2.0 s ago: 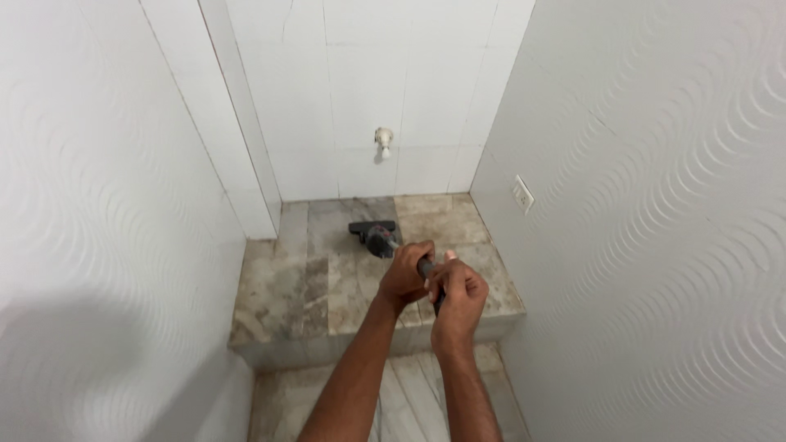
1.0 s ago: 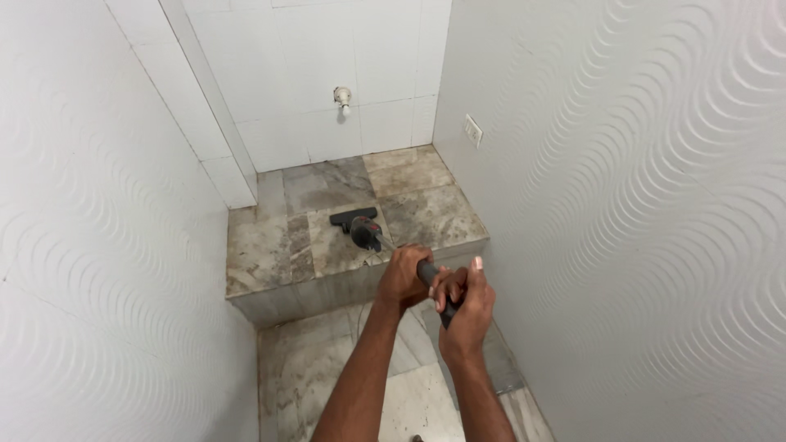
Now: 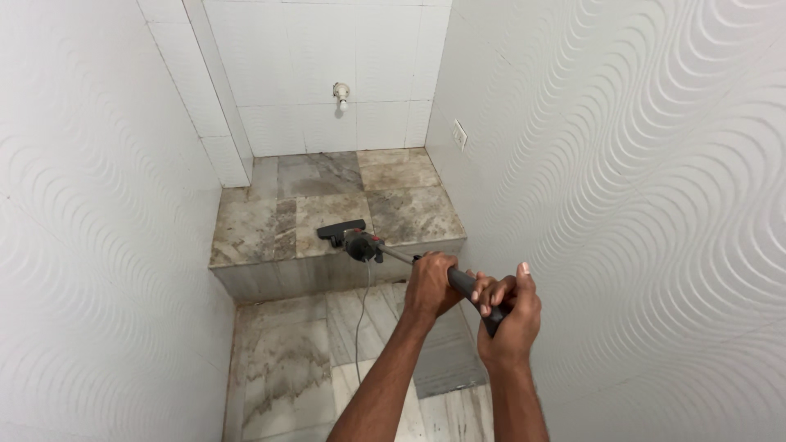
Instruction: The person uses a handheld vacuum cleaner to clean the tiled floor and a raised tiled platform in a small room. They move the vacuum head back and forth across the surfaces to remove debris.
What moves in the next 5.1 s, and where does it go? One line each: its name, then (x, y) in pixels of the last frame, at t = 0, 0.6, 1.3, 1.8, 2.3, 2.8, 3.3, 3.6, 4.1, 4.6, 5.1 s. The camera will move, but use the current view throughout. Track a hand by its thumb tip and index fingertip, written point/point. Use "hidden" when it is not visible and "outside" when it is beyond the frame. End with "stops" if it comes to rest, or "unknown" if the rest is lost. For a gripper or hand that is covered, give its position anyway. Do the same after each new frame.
dark grey stick vacuum cleaner: (371, 248) (410, 238) (371, 214) (312, 191) (281, 184) (270, 152) (274, 140) (275, 130) (256, 106) (244, 110) (243, 117)
left hand: (470, 276)/(451, 279) (496, 244)/(485, 252) (441, 218)/(434, 221) (375, 218)/(368, 212) (319, 218)/(313, 214) (284, 178)/(283, 179) (298, 168)/(300, 173) (304, 162)/(304, 166) (290, 140)/(285, 136) (281, 141)/(274, 141) (284, 140)/(280, 141)
right hand: (528, 266)/(501, 302) (549, 247)/(543, 246) (484, 197)/(479, 202) (404, 198)/(400, 202) (294, 227)/(294, 222) (259, 188)/(259, 183) (261, 164)/(261, 159) (264, 147)/(263, 147) (270, 125)/(259, 137) (262, 126)/(254, 140) (260, 120)/(254, 129)

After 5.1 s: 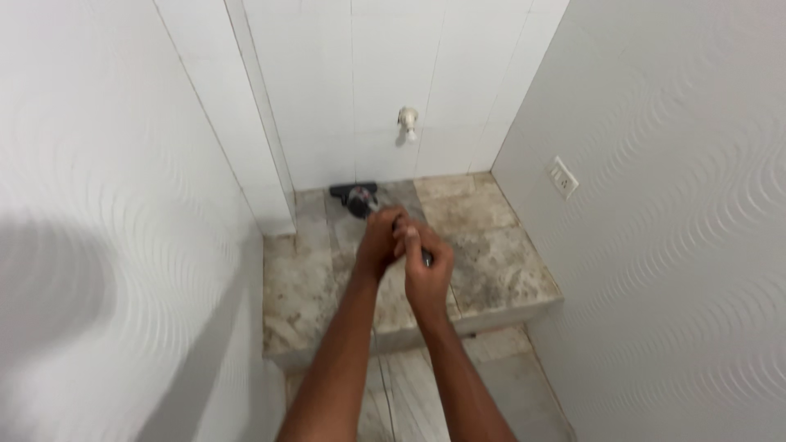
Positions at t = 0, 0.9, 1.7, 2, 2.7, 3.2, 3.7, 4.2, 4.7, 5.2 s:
dark grey stick vacuum cleaner: (366, 204) (428, 264) (463, 408) (479, 439) outside outside outside outside (496, 418) (408, 385)
left hand: (412, 225)/(403, 224) (454, 283)/(448, 277) (522, 427)/(500, 411) outside outside outside outside/(689, 432) (666, 415)/(645, 400) (567, 428)/(566, 423) (457, 405)/(439, 399)
right hand: (411, 227)/(399, 237) (474, 310)/(463, 333) outside outside outside outside outside outside outside outside

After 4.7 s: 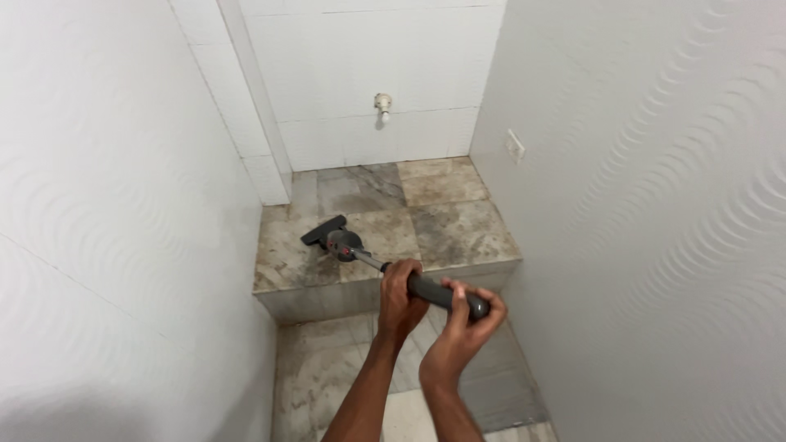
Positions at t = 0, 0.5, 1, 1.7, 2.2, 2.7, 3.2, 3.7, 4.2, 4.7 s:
dark grey stick vacuum cleaner: (351, 249) (289, 223) (275, 204) (296, 153) (294, 147) (285, 142) (265, 122) (257, 151) (274, 193) (271, 243)
left hand: (422, 279)/(418, 272) (338, 257)/(326, 253) (309, 242)/(301, 230) (315, 153)/(309, 156) (304, 134)/(309, 142) (299, 132)/(303, 130) (294, 144)/(290, 154) (306, 168)/(297, 177) (328, 212)/(318, 220) (345, 250)/(333, 252)
right hand: (459, 293)/(474, 288) (305, 290)/(338, 264) (271, 277)/(303, 255) (286, 162)/(306, 145) (270, 141)/(287, 126) (262, 128)/(270, 126) (249, 135)/(254, 134) (250, 157)/(253, 153) (274, 211)/(277, 212) (302, 264)/(302, 262)

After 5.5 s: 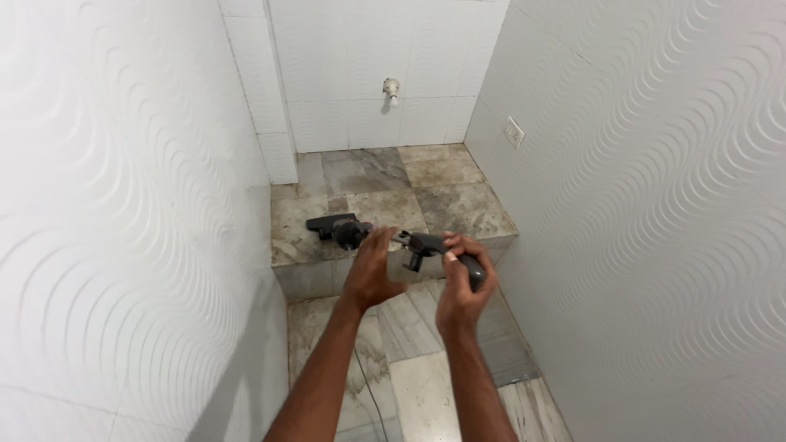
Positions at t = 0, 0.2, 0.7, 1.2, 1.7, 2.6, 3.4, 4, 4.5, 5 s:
dark grey stick vacuum cleaner: (359, 235) (368, 234) (378, 236) (399, 262) (427, 313) (460, 349) (494, 323) (500, 340) (452, 353) (456, 335)
left hand: (403, 284)/(396, 226) (391, 280)/(382, 235) (423, 249)/(421, 226) (435, 259)/(435, 245) (456, 302)/(452, 293) (473, 348)/(476, 342) (488, 328)/(486, 298) (490, 322)/(490, 324) (461, 346)/(470, 350) (465, 351)/(468, 347)
right hand: (450, 259)/(451, 255) (465, 259)/(466, 253) (498, 266)/(497, 254) (532, 280)/(529, 265) (539, 313)/(530, 294) (547, 358)/(535, 344) (518, 317)/(513, 308) (504, 341)/(503, 330) (493, 402)/(493, 383) (486, 392)/(486, 375)

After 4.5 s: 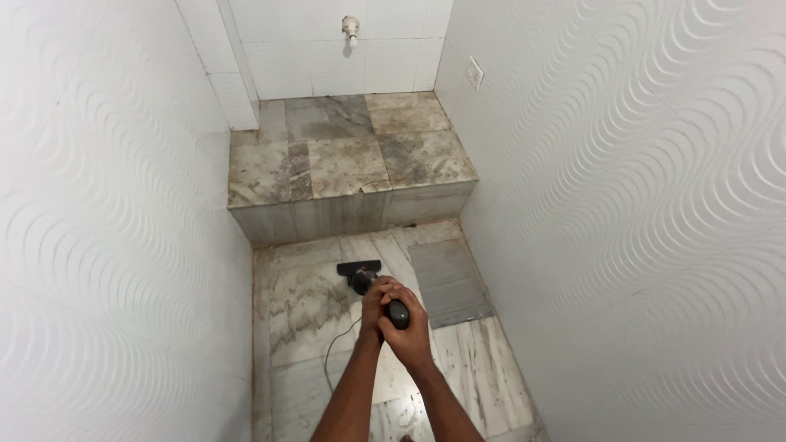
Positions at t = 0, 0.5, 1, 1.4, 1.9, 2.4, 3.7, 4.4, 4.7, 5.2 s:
dark grey stick vacuum cleaner: (365, 282) (376, 269) (377, 227) (385, 228) (383, 261) (377, 315) outside outside outside outside
left hand: (383, 281)/(392, 285) (390, 288)/(396, 285) (392, 253)/(394, 249) (400, 256)/(402, 252) (410, 288)/(402, 281) (409, 336)/(403, 332) outside outside outside outside
right hand: (387, 319)/(388, 303) (389, 315)/(390, 300) (392, 275)/(393, 260) (398, 277)/(399, 264) (397, 312)/(398, 299) (394, 379)/(395, 364) outside outside outside outside

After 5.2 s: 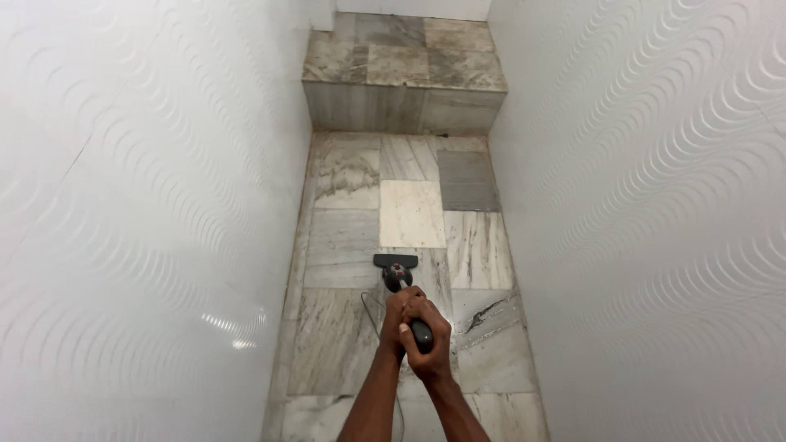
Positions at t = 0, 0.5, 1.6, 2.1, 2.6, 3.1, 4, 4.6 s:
dark grey stick vacuum cleaner: (399, 279) (452, 345) outside outside outside (478, 394) (422, 325) (444, 281)
left hand: (421, 300)/(423, 308) (484, 381)/(479, 378) outside outside outside (549, 403)/(549, 398) (485, 303)/(480, 308) (494, 265)/(489, 279)
right hand: (407, 327)/(410, 322) (479, 423)/(483, 420) outside outside outside (549, 429)/(550, 414) (487, 320)/(482, 310) (500, 275)/(490, 277)

